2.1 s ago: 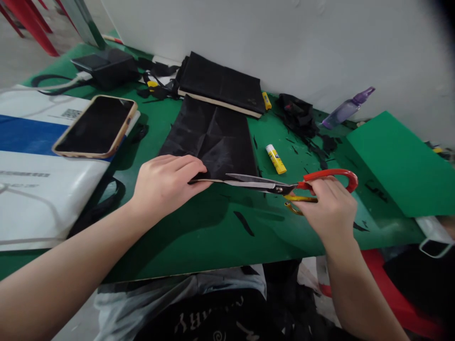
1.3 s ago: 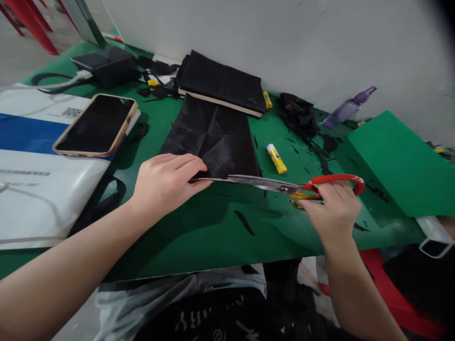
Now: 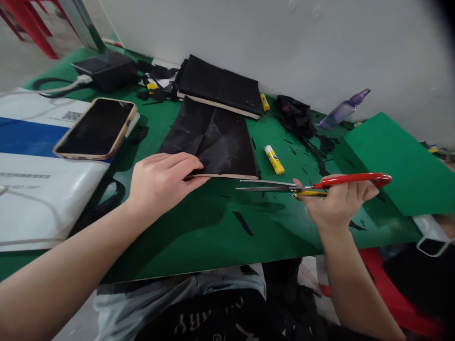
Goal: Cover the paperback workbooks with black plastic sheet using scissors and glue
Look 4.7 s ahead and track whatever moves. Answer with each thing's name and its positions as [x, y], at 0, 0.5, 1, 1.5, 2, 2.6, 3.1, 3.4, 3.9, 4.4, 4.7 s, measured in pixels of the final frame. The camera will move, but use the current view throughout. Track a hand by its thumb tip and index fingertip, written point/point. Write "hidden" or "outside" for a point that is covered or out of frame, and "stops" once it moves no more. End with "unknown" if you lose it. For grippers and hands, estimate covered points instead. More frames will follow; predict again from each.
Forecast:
scissors with red and yellow handles: [304, 189] [299, 180] [296, 179] [296, 179] [305, 179] [300, 181] [297, 177] [298, 177] [298, 177] [308, 178] [308, 181]
right hand: [299, 184]/[319, 185] [292, 176]/[314, 177] [294, 175]/[310, 172] [291, 170]/[311, 175] [292, 179]/[320, 174] [292, 177]/[315, 179] [291, 172]/[313, 174] [288, 171]/[315, 173] [292, 169]/[314, 174] [298, 176]/[317, 174] [302, 191]/[316, 178]

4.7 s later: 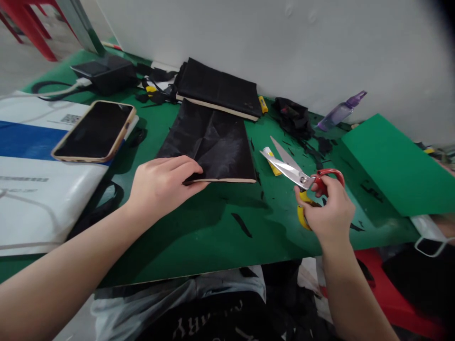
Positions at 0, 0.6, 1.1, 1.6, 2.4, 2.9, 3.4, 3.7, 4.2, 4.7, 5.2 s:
scissors with red and yellow handles: [306, 183] [309, 194] [307, 186] [308, 180] [308, 179] [307, 179] [312, 178] [309, 186] [298, 185] [293, 179] [294, 176]
right hand: [300, 193]/[314, 179] [306, 188]/[324, 194] [302, 178]/[318, 189] [306, 167]/[320, 179] [304, 166]/[321, 179] [302, 167]/[319, 179] [312, 172]/[322, 178] [301, 185]/[321, 186] [291, 179]/[311, 183] [291, 173]/[307, 178] [288, 168]/[307, 175]

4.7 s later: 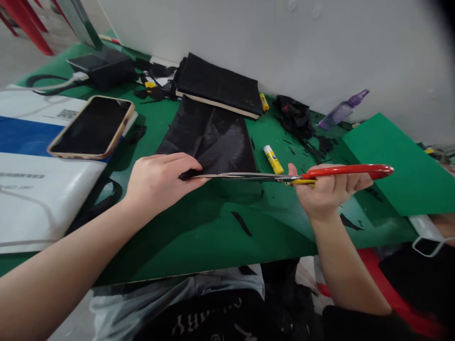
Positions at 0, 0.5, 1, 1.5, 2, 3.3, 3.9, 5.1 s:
scissors with red and yellow handles: [294, 178] [295, 175] [299, 173] [287, 164] [283, 168] [281, 186] [282, 170] [282, 170]
workbook with loose black plastic cover: [209, 141] [209, 141] [209, 142] [207, 150] [207, 150] [207, 150] [206, 150] [211, 150]
left hand: [206, 174]/[200, 169] [207, 174]/[200, 170] [205, 174]/[199, 171] [213, 193]/[210, 178] [212, 190]/[209, 184] [194, 184]/[215, 176] [167, 153]/[188, 134] [153, 132]/[154, 125]
right hand: [292, 172]/[308, 178] [289, 167]/[309, 174] [288, 163]/[310, 170] [283, 172]/[293, 168] [272, 179]/[288, 172] [277, 200]/[296, 203] [280, 166]/[283, 159] [238, 174]/[236, 189]

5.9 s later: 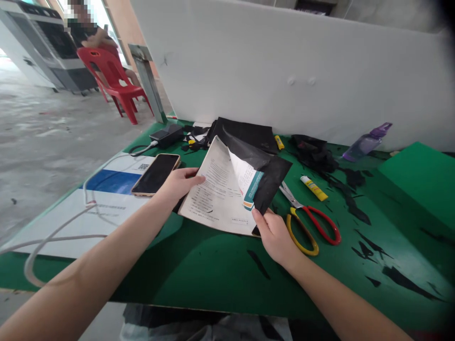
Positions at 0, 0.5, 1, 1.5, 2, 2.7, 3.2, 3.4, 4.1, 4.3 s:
scissors with red and yellow handles: [298, 206] [298, 206] [298, 206] [298, 206] [298, 206] [298, 206] [298, 206] [299, 206] [332, 218] [333, 225]
workbook with loose black plastic cover: [231, 187] [222, 188] [216, 192] [210, 196] stops
left hand: [209, 179]/[206, 173] [166, 178]/[164, 169] unknown
right hand: [254, 211]/[254, 228] [245, 226]/[239, 226] [235, 244]/[219, 261] [225, 300]/[217, 303] [258, 283]/[249, 294] [302, 226]/[310, 220] [304, 228]/[316, 218] [307, 231]/[316, 228] [324, 255]/[321, 230] [325, 249]/[327, 233]

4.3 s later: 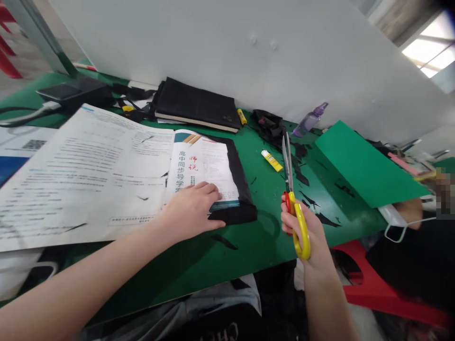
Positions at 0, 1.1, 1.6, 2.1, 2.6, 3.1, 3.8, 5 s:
scissors with red and yellow handles: [290, 190] [277, 207] [269, 216] [266, 220] [260, 218] [259, 216] [259, 217] [261, 221]
left hand: [221, 220]/[221, 199] [223, 210]/[227, 191] stops
right hand: [281, 211]/[282, 198] [278, 229]/[285, 211] [269, 242]/[281, 223] [268, 244]/[280, 228] [263, 240]/[275, 227] [260, 239]/[271, 226] [264, 243]/[276, 226] [264, 246]/[277, 228]

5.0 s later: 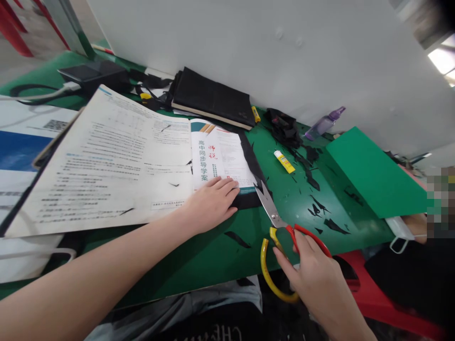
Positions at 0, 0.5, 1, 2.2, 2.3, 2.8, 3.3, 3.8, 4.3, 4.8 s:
scissors with red and yellow handles: [277, 222] [275, 220] [275, 220] [291, 206] [293, 204] [287, 189] [283, 179] [278, 176] stops
yellow glue stick with white cap: [284, 162] [284, 162] [284, 162] [284, 162] [284, 162] [284, 162] [284, 162] [284, 162] [285, 160] [273, 148]
right hand: [278, 247]/[291, 231] [277, 246]/[289, 229] [278, 244]/[289, 229] [285, 227]/[292, 215] [285, 225]/[293, 212] [276, 212]/[287, 200] [280, 192]/[291, 192] [289, 166]/[295, 173] [284, 164]/[286, 161] [278, 148]/[276, 147]

